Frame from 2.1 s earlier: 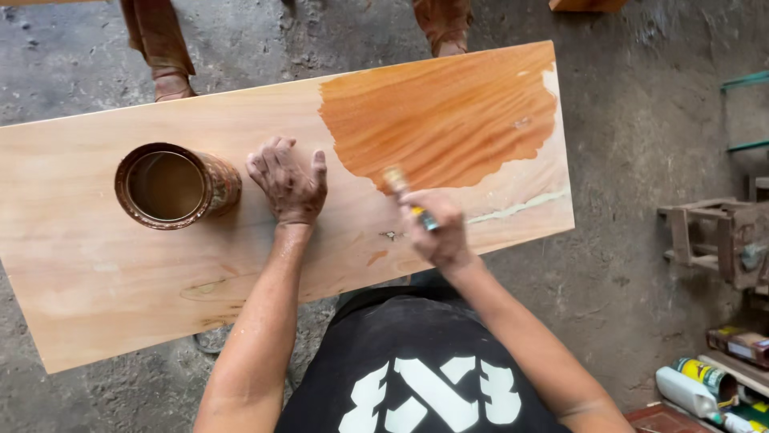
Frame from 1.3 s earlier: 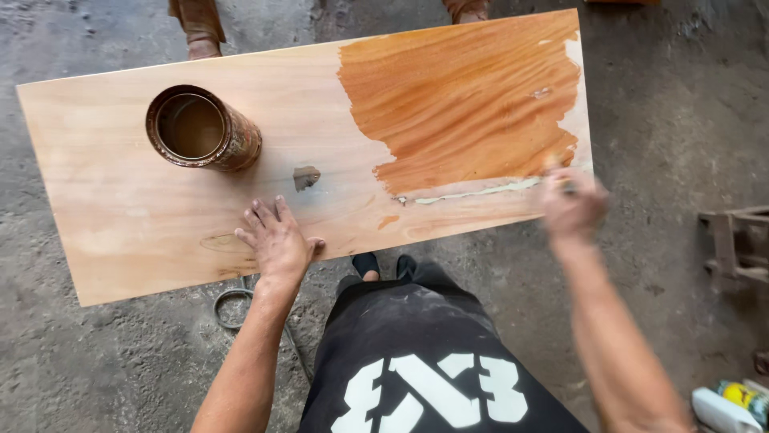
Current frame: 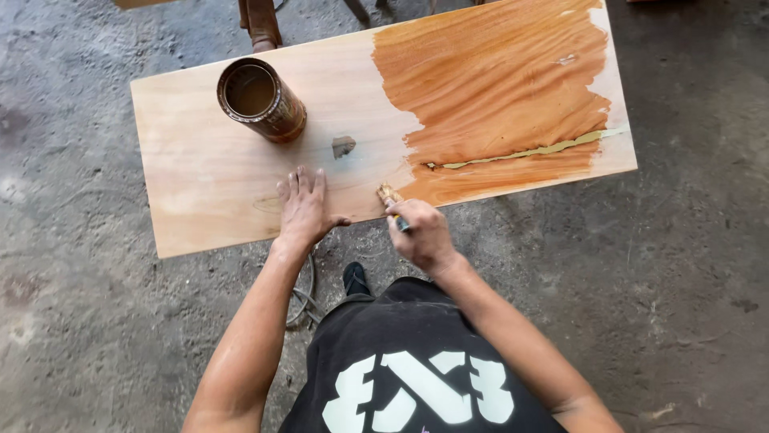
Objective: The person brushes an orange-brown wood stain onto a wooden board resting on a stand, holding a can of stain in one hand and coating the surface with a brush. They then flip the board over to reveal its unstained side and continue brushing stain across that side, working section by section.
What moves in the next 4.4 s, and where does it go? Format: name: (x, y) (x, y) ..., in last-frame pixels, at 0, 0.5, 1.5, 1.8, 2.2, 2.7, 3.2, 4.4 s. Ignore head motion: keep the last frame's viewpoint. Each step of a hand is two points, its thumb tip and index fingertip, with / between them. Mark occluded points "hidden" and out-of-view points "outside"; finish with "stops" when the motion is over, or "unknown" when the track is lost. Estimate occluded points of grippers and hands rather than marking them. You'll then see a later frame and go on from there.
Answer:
paintbrush with yellow and black handle: (394, 207) (345, 201) (286, 81) (285, 81) (341, 91) (398, 222) (479, 203) (541, 184)
left hand: (352, 223)/(316, 169) (221, 230)/(222, 225) (293, 243)/(252, 209) (295, 248)/(254, 212) (292, 248)/(249, 214) (271, 259)/(241, 221) (262, 260)/(234, 224) (381, 241)/(368, 215)
right hand: (411, 211)/(406, 209) (355, 207)/(349, 202) (277, 80)/(286, 73) (271, 85)/(279, 79) (343, 81)/(351, 80) (394, 216)/(394, 211) (467, 199)/(466, 197) (551, 187)/(550, 181)

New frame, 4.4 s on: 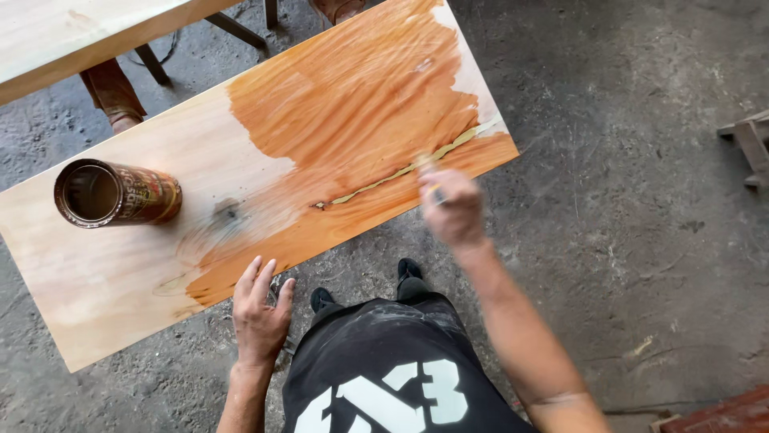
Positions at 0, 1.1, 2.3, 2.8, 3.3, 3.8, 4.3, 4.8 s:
paintbrush with yellow and black handle: (431, 180) (429, 98) (432, 15) (465, 15) (449, 22) (474, 49) (477, 73) (465, 43)
left hand: (290, 282)/(270, 261) (273, 232)/(261, 214) (467, 198)/(446, 181) (480, 213)/(463, 199) (503, 190)/(489, 174) (490, 197)/(474, 184) (488, 190)/(474, 175) (477, 181)/(441, 162)
right hand: (441, 182)/(438, 176) (433, 105)/(429, 98) (438, 23)/(426, 22) (470, 25)/(463, 16) (451, 34)/(447, 21) (470, 55)/(467, 47) (484, 72)/(480, 75) (469, 39)/(462, 40)

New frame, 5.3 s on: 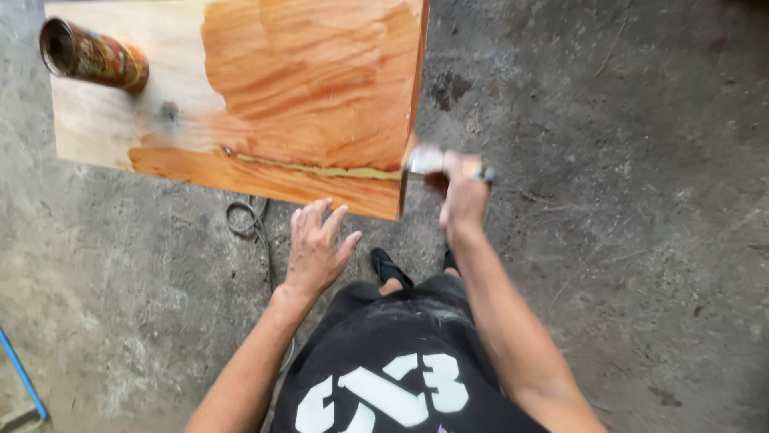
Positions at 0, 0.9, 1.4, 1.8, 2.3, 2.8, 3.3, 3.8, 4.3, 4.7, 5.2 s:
paintbrush with yellow and black handle: (446, 164) (438, 199) (432, 12) (485, 57) (300, 58) (242, 151) (45, 22) (82, 43) (144, 90) (271, 161) (227, 133)
open can of wood stain: (93, 55) (93, 55) (93, 55) (93, 55) (93, 55) (93, 55) (93, 55) (93, 53) (115, 60) (120, 58) outside
left hand: (356, 236)/(342, 207) (354, 252)/(342, 222) (324, 254)/(309, 228) (276, 268)/(261, 248) (230, 260)/(216, 239) (170, 237)/(149, 223) (154, 111)/(101, 88) (150, 76)/(90, 44) (175, 96)/(107, 34) (175, 92)/(117, 39) (78, 1)/outside
right hand: (450, 165)/(445, 170) (437, 197)/(435, 192) (427, 15)/(424, 10) (490, 39)/(493, 37) (299, 52)/(300, 53) (240, 148)/(240, 143) (38, 25)/(46, 21) (75, 43)/(79, 41) (143, 86)/(148, 84) (274, 159)/(282, 156) (227, 128)/(232, 124)

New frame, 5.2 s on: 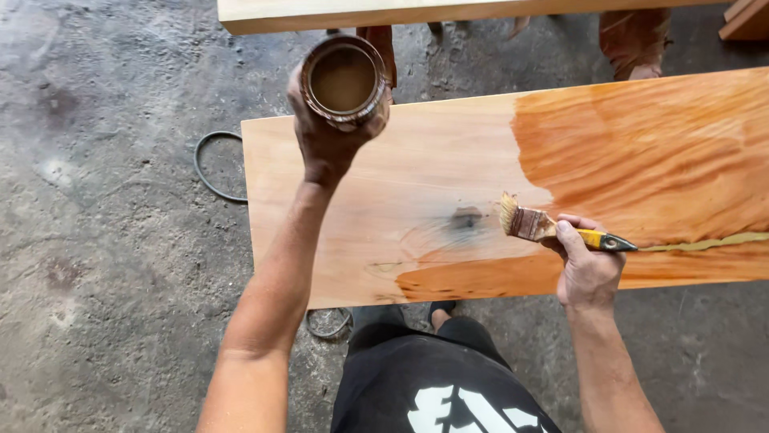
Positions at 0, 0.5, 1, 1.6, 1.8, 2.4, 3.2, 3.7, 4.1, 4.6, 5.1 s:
paintbrush with yellow and black handle: (560, 231) (505, 236) (511, 212) (376, 204) (563, 224) (606, 274) (342, 311) (343, 317) (306, 298) (318, 284) (573, 331)
open can of wood stain: (345, 83) (306, 152) (308, 192) (254, 215) (237, 231) (223, 316) (122, 403) outside outside outside outside
left hand: (385, 112)/(305, 61) (343, 177)/(278, 133) (343, 224)/(284, 171) (299, 246)/(234, 196) (286, 258)/(209, 214) (270, 332)/(183, 313) (183, 408)/(93, 387) (164, 430)/(71, 417) outside outside outside
right hand: (565, 226)/(566, 219) (501, 235)/(501, 225) (501, 206)/(495, 202) (396, 203)/(392, 197) (557, 225)/(551, 216) (597, 266)/(588, 260) (338, 309)/(334, 303) (345, 317)/(338, 314) (327, 334)/(322, 321) (342, 319)/(334, 306) (561, 308)/(567, 306)

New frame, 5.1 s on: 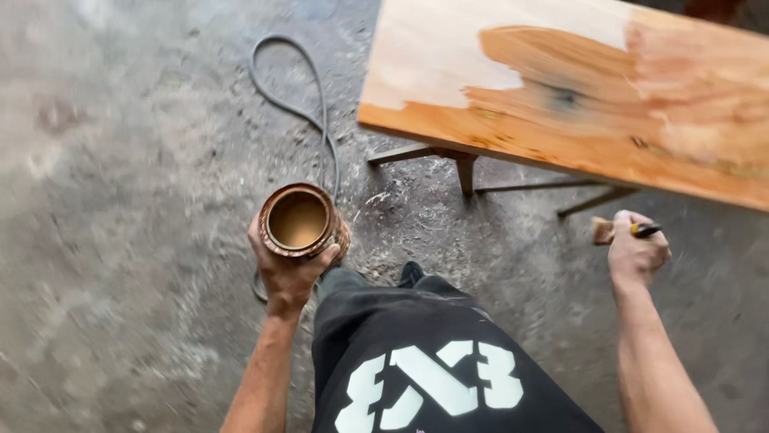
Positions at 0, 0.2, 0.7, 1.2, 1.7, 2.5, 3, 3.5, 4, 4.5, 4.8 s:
paintbrush with yellow and black handle: (622, 230) (568, 233) (433, 184) (407, 174) (437, 183) (477, 189) (480, 180) (524, 190) (567, 206) (658, 201) (571, 147)
open can of wood stain: (304, 225) (313, 198) (292, 152) (297, 152) (309, 154) (337, 160) (341, 163) (368, 164) (398, 170) (424, 173) (420, 168)
left hand: (339, 248)/(268, 209) (337, 228)/(285, 174) (303, 189)/(277, 121) (303, 189)/(284, 119) (313, 191)/(296, 115) (340, 198)/(326, 126) (344, 201)/(334, 126) (368, 201)/(359, 126) (398, 207)/(387, 130) (425, 212)/(413, 135) (429, 205)/(405, 129)
right hand: (618, 207)/(622, 209) (604, 224)/(584, 220) (435, 188)/(436, 183) (427, 185)/(428, 181) (447, 185)/(448, 178) (483, 176)/(479, 178) (495, 191)/(489, 183) (537, 199)/(533, 191) (551, 204)/(550, 199) (663, 196)/(659, 196) (556, 140)/(550, 151)

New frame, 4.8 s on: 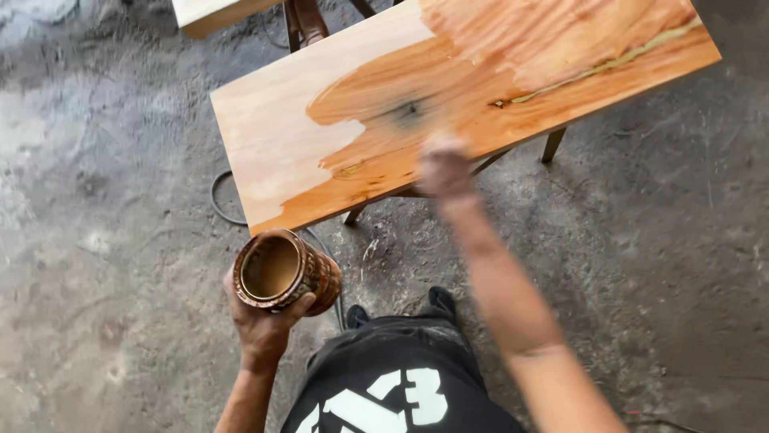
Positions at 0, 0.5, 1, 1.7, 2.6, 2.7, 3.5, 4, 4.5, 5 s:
paintbrush with yellow and black handle: (440, 147) (548, 42) (533, 22) (571, 162) (539, 163) (510, 175) (531, 170) (581, 149) (651, 124) (576, 163)
open can of wood stain: (286, 273) (261, 294) (275, 284) (303, 271) (321, 250) (326, 249) (365, 235) (354, 193) (398, 171) (457, 144)
left hand: (313, 296)/(253, 254) (297, 311)/(230, 288) (315, 300)/(235, 277) (331, 295)/(272, 251) (344, 278)/(293, 227) (349, 278)/(301, 226) (387, 265)/(339, 212) (372, 225)/(329, 170) (414, 200)/(372, 149) (475, 175)/(433, 118)
right hand: (423, 149)/(426, 161) (545, 34)/(530, 53) (528, 3)/(531, 12) (582, 160)/(574, 158) (539, 169)/(531, 164) (525, 168)/(519, 163) (556, 155)/(547, 155) (591, 148)/(584, 147) (648, 130)/(634, 133) (594, 152)/(587, 150)

